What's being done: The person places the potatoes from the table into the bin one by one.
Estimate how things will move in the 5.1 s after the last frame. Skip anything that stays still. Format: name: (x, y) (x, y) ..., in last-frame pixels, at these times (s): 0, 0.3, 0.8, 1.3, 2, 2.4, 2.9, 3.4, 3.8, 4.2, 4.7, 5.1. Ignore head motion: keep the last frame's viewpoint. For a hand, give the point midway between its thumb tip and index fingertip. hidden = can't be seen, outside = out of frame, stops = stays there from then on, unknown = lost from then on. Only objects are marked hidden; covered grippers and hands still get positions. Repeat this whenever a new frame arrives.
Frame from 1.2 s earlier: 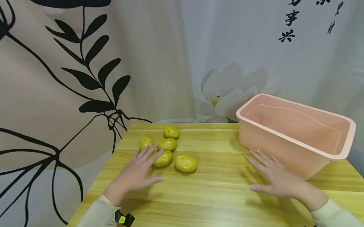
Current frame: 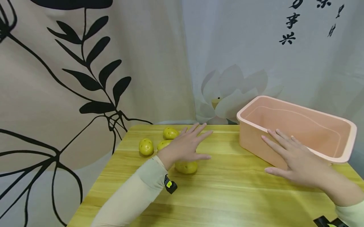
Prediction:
pink plastic bin: (295, 136) (295, 136) (295, 136) (295, 136) (295, 137) (292, 138) (285, 140) (276, 142) (271, 143) (263, 146) (259, 147) (255, 149)
left hand: (209, 143) (220, 140) (242, 130) (258, 130) (258, 128) (253, 126) (244, 124) (232, 120) (226, 119) (220, 116) (218, 115) (217, 115)
right hand: (261, 153) (275, 146) (297, 136) (309, 130) (310, 131) (304, 133) (293, 137) (277, 148) (262, 155) (238, 163) (220, 165) (212, 165)

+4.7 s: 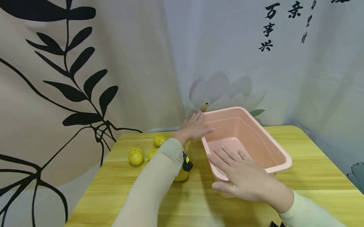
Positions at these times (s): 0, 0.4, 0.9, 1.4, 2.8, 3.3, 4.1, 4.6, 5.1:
pink plastic bin: (243, 149) (240, 151) (236, 151) (231, 151) (235, 147) (233, 151) (226, 157) (224, 158) (225, 160)
left hand: (205, 120) (205, 120) (202, 118) (196, 122) (217, 158) (208, 157) (199, 166) (198, 169) unknown
right hand: (208, 169) (200, 170) (193, 169) (220, 147) (230, 111) (232, 113) unknown

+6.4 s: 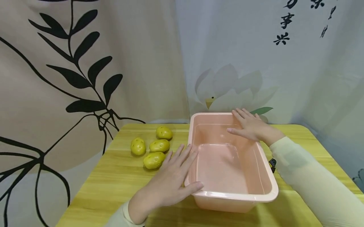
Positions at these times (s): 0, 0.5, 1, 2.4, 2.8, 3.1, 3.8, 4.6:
yellow potato: (173, 164) (173, 164) (173, 164) (181, 166) (181, 166) (180, 165) (178, 165) (176, 162)
left hand: (197, 166) (182, 155) (175, 153) (185, 165) (185, 166) (183, 165) (181, 166) (180, 162)

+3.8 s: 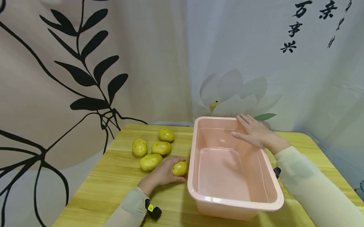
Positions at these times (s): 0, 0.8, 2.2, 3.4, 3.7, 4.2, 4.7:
yellow potato: (180, 168) (178, 165) (172, 154) (169, 150) (171, 146) (183, 139) (204, 139)
left hand: (183, 170) (181, 165) (176, 152) (174, 147) (176, 143) (189, 137) (210, 140)

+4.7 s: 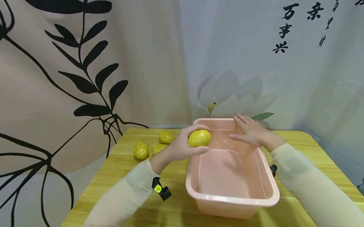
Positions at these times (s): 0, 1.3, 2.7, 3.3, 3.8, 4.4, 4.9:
yellow potato: (199, 139) (222, 148) (226, 146) (220, 151) (215, 158) (229, 191) (229, 191)
left hand: (206, 139) (227, 153) (228, 152) (226, 154) (222, 162) (222, 163) (225, 158)

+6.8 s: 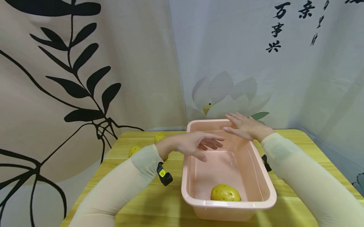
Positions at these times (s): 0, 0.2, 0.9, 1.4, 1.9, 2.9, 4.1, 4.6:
left hand: (213, 150) (211, 149) (193, 143) (172, 141) (156, 144) (147, 160) (152, 168) (155, 170)

